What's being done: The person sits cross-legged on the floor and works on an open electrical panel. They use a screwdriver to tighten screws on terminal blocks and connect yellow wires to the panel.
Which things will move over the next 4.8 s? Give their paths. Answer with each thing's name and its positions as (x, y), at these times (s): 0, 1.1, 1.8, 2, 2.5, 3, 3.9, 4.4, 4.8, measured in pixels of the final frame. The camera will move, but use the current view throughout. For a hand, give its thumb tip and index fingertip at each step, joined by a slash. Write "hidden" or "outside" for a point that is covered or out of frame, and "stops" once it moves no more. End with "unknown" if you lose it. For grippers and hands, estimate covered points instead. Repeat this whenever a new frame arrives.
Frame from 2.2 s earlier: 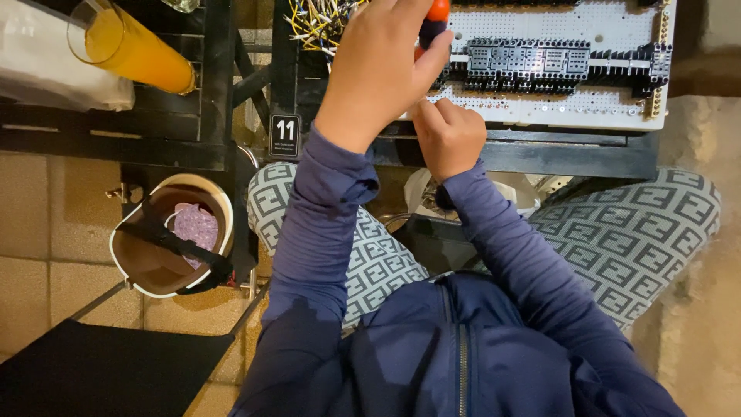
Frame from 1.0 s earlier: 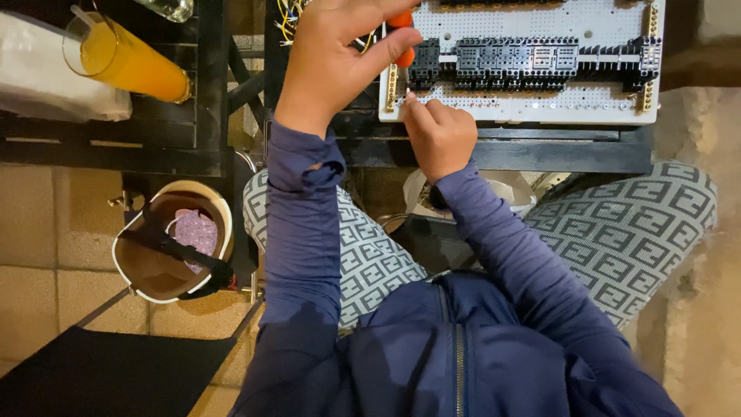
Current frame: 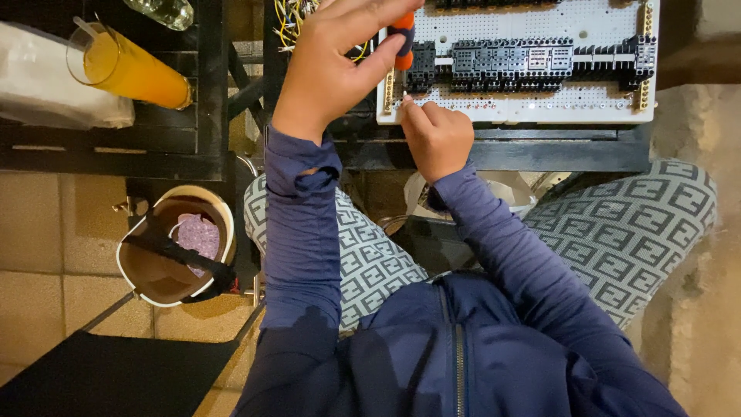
orange and blue screwdriver: (403, 51) (405, 55) (407, 56) (408, 58) (368, 45) (369, 125) (376, 113) (372, 108) (384, 110)
short yellow wire with white ends: (405, 96) (406, 96) (406, 96) (407, 97) (407, 104) (408, 112) (408, 112) (411, 104) (413, 97)
left hand: (395, 36)/outside (409, 38)/(418, 8) (405, 48)/(425, 4) (400, 50)/(429, 11) (358, 63)/(325, 57) (358, 138)/(378, 113) (385, 119)/(389, 102) (384, 111)/(397, 106) (415, 109)/(392, 112)
right hand: (409, 97)/(417, 123) (411, 98)/(419, 125) (409, 98)/(416, 122) (408, 99)/(413, 117) (419, 126)/(410, 110) (422, 109)/(421, 120) (417, 122)/(412, 120) (434, 82)/(422, 88) (435, 84)/(421, 79)

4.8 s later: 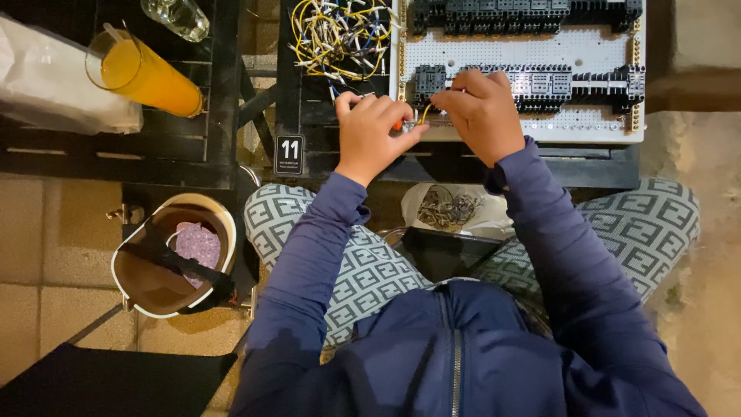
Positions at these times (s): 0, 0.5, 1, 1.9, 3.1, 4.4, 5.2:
short yellow wire with white ends: (425, 112) (430, 118) (431, 120) (435, 116) (436, 134) (429, 120) (431, 122)
left hand: (427, 124)/(405, 125) (423, 123)/(409, 119) (422, 122)/(424, 114) (418, 120)/(426, 111) (437, 127)/(426, 122) (431, 129)/(438, 108) (414, 125)/(420, 119)
right hand: (445, 101)/(432, 96) (443, 134)/(443, 129) (434, 130)/(433, 132) (456, 119)/(448, 109) (447, 144)/(445, 142) (438, 120)/(436, 118) (443, 113)/(442, 112)

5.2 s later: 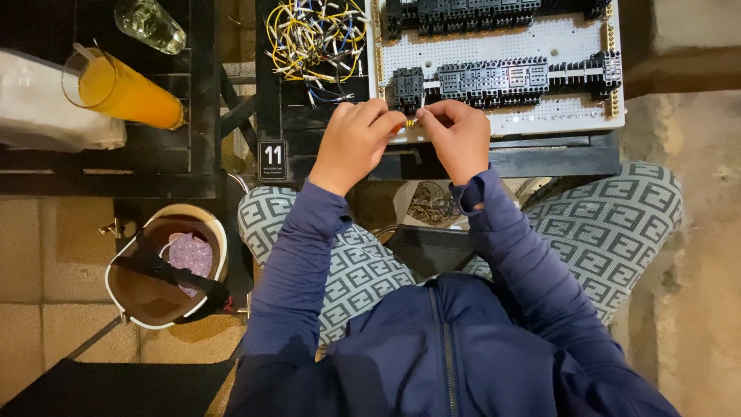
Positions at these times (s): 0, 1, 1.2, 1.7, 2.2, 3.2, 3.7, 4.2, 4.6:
orange and blue screwdriver: (389, 126) (383, 131) (372, 130) (357, 123) (362, 130) (366, 143) stops
left hand: (394, 127)/(398, 121) (396, 138)/(394, 130) (390, 136)/(382, 127) (371, 126)/(363, 114) (376, 130)/(376, 124) (373, 143)/(377, 139) stops
right hand: (422, 113)/(422, 112) (401, 135)/(403, 124) (404, 132)/(406, 124) (422, 115)/(421, 115) (422, 114)/(423, 121) (423, 116)/(424, 116) (426, 112)/(428, 113) stops

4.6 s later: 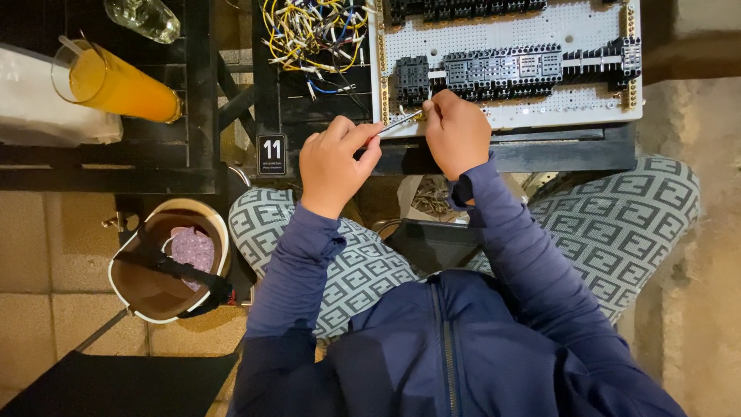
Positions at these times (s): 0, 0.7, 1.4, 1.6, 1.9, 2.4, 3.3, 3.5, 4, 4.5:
orange and blue screwdriver: (368, 137) (367, 135) (367, 135) (367, 136) (368, 138) (369, 141) (396, 32) (414, 24) (437, 26) (446, 44)
left hand: (375, 136)/(379, 132) (376, 137)/(379, 130) (375, 137)/(378, 130) (374, 137)/(379, 129) (375, 138)/(378, 128) (378, 142)/(381, 131) (393, 13)/outside (433, 28)/outside (450, 34)/outside (473, 37)/outside

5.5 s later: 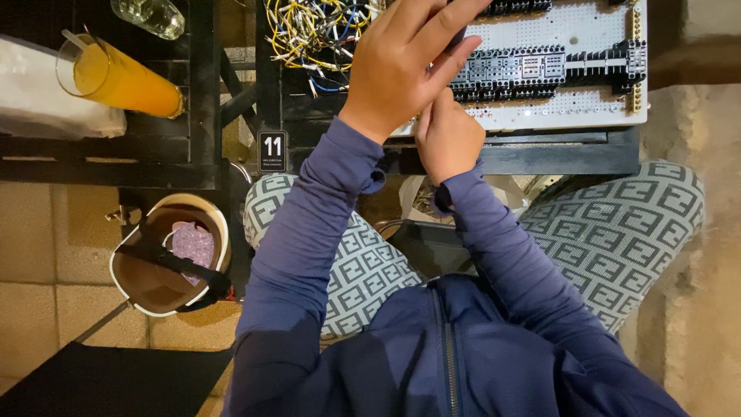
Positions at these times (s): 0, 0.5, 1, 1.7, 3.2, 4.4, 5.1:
left hand: (475, 31)/outside (474, 36)/outside (456, 36)/(463, 2) (459, 43)/outside (458, 40)/outside (454, 35)/outside (454, 38)/outside
right hand: (431, 103)/(438, 109) (433, 105)/(440, 113) (433, 99)/(438, 113) (433, 106)/(432, 94) (424, 111)/(429, 108) (423, 113)/(430, 115) (423, 113)/(430, 118)

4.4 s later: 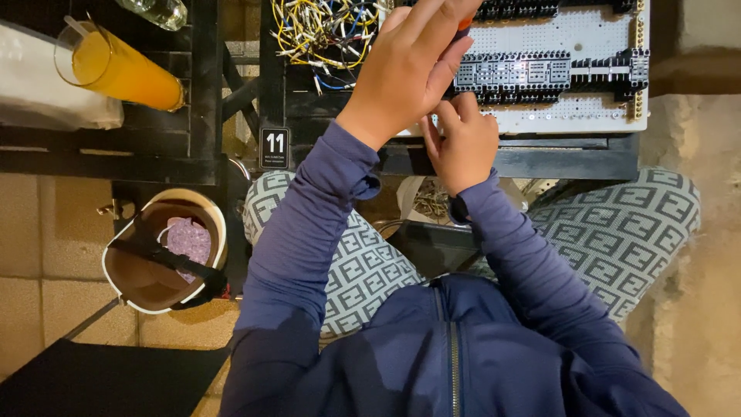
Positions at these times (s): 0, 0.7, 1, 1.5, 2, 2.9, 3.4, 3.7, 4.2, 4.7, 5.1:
orange and blue screwdriver: (460, 35) (459, 38) (465, 40) (457, 31) (454, 31) (454, 33) (453, 36) (465, 49) (455, 60) (407, 45) (392, 44)
short yellow wire with white ends: hidden hidden hidden (431, 114) hidden hidden (429, 118) (427, 122) (423, 129) (419, 136) (406, 140)
left hand: (466, 37)/outside (466, 40)/outside (472, 42)/(490, 1) (463, 40)/outside (461, 40)/outside (459, 42)/outside (455, 41)/outside (469, 52)/(502, 3) (464, 54)/outside (414, 32)/outside (403, 40)/outside
right hand: (429, 114)/(436, 116) (428, 114)/(435, 120) (435, 115)/(444, 127) (429, 120)/(434, 114) (424, 115)/(432, 121) (438, 132)/(426, 113) (432, 141)/(436, 115) (431, 142)/(435, 114) (431, 146)/(435, 121) (427, 167)/(415, 152) (412, 186)/(399, 163)

